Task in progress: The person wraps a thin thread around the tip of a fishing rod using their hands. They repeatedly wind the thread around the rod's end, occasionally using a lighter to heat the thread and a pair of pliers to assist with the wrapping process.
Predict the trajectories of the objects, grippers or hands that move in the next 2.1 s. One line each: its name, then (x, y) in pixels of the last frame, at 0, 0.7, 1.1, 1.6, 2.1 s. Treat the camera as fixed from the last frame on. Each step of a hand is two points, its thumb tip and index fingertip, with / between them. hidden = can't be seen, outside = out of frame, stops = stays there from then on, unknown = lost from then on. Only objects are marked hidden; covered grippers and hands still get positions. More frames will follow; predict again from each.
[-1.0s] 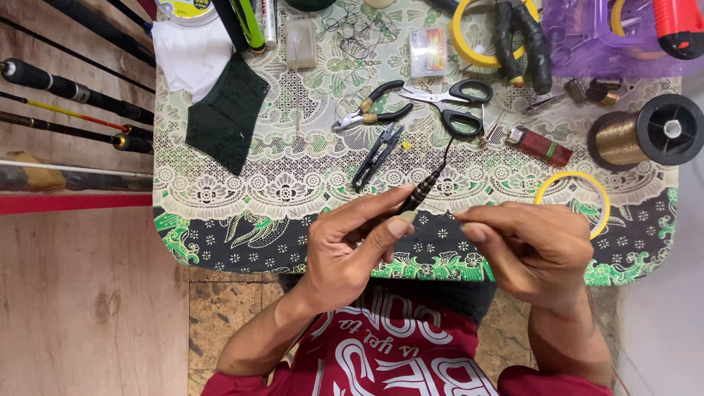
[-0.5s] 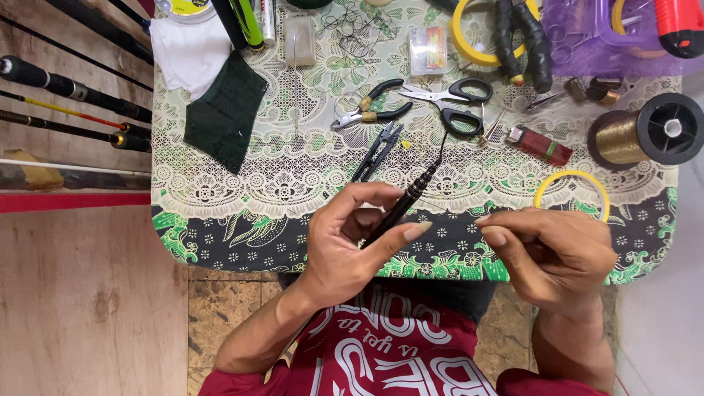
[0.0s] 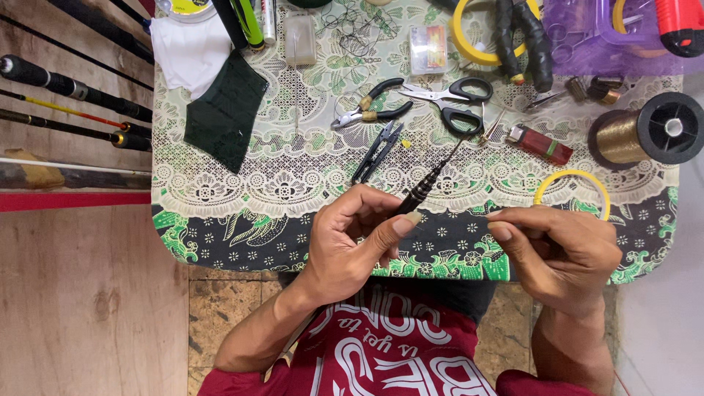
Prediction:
left hand: (409, 223)/(399, 214) (420, 232)/(408, 222) (416, 228)/(410, 220) (408, 226)/(418, 222) (420, 224)/(410, 207)

